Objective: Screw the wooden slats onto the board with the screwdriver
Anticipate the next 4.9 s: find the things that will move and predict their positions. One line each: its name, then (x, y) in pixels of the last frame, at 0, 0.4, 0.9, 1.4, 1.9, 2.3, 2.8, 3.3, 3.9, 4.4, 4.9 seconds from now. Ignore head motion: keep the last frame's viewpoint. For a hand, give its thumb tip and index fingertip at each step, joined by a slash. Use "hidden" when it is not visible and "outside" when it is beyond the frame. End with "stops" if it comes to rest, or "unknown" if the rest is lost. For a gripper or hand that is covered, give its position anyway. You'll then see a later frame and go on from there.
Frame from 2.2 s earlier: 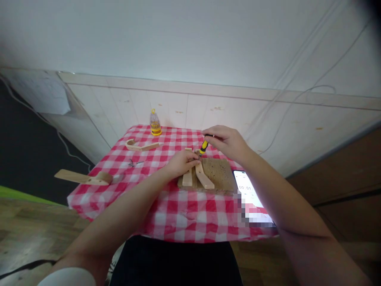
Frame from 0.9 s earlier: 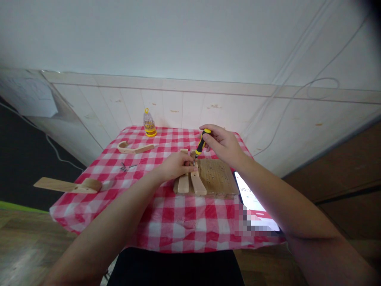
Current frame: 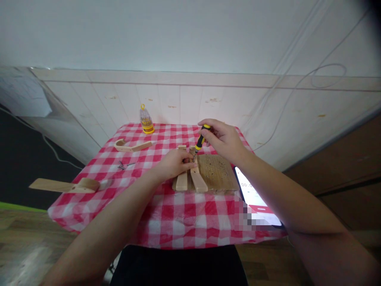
right hand: (201, 132)/(196, 127) (201, 133)/(197, 129) (206, 129)/(196, 123) (199, 134)/(200, 130) (200, 135)/(202, 131) (200, 135)/(202, 132) (200, 136)/(197, 129) (202, 134)/(198, 126) (205, 130)/(196, 123) (200, 131)/(199, 129) (198, 130)/(195, 126)

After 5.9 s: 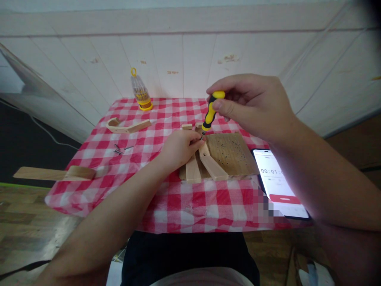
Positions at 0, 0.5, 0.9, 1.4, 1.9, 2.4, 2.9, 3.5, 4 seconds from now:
right hand: (208, 109)/(208, 103) (212, 104)/(198, 94) (204, 101)/(208, 97) (202, 109)/(201, 108) (205, 105)/(203, 104) (205, 106)/(201, 107) (202, 109)/(207, 104) (208, 108)/(214, 100) (211, 107)/(212, 99)

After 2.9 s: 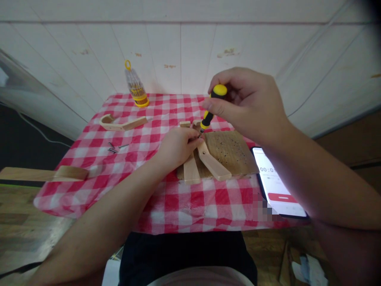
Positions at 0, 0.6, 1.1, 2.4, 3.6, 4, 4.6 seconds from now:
yellow and black screwdriver: (210, 114) (212, 114) (212, 109) (214, 110) (225, 106) (228, 107) (225, 110)
left hand: (201, 140)/(196, 148) (202, 140)/(198, 149) (202, 140)/(197, 150) (201, 139)/(201, 146) (195, 144)/(201, 144) (202, 146)/(202, 142) (205, 146)/(203, 142)
right hand: (201, 105)/(207, 100) (208, 104)/(215, 95) (211, 102)/(212, 94) (208, 91)/(217, 93) (222, 97)/(223, 87) (224, 97)/(232, 87) (218, 105)/(223, 94)

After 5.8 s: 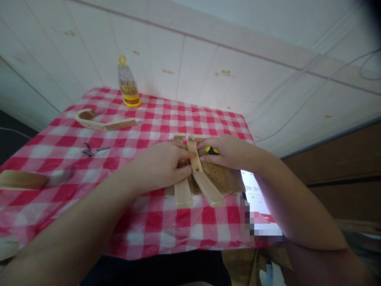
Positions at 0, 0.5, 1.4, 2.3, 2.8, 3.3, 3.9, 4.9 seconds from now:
yellow and black screwdriver: (211, 150) (219, 135) (227, 141) (207, 147) (209, 146) (212, 144) (209, 146) (221, 142)
small metal screw: hidden (206, 140) (211, 149) (194, 151) (196, 152) (199, 152) hidden (195, 153)
left hand: (191, 166)/(192, 166) (191, 164)/(191, 167) (190, 160)/(197, 160) (184, 156)/(194, 150) (185, 160)/(195, 159) (184, 159)/(195, 158) (184, 158)/(195, 159) (184, 161)/(198, 160)
right hand: (201, 158)/(193, 154) (207, 142)/(205, 142) (214, 149)/(206, 151) (199, 155)/(195, 156) (199, 153)/(196, 155) (201, 152)/(200, 154) (195, 155)/(195, 157) (222, 136)/(207, 124)

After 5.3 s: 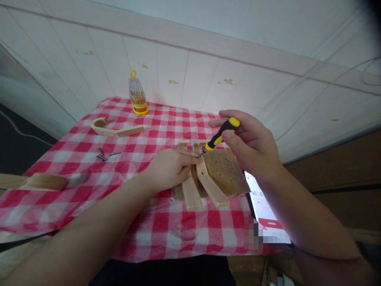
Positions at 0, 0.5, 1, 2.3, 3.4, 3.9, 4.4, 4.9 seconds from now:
yellow and black screwdriver: (218, 137) (219, 136) (217, 137) (211, 132) (211, 139) (213, 137) (211, 137) (209, 140)
right hand: (221, 133)/(215, 114) (221, 130)/(214, 115) (219, 135)/(213, 115) (217, 121)/(207, 112) (203, 127)/(206, 129) (210, 129)/(218, 133) (208, 132)/(199, 128) (199, 128)/(207, 133)

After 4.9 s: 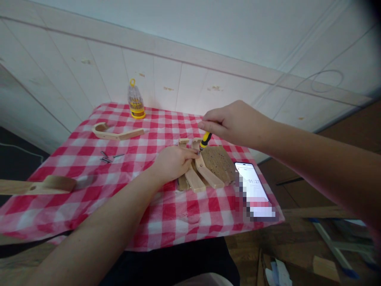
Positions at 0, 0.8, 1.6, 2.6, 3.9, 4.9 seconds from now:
right hand: (198, 127)/(204, 132) (206, 131)/(197, 126) (211, 130)/(205, 123) (205, 131)/(212, 129) (205, 128)/(212, 134) (205, 134)/(200, 128)

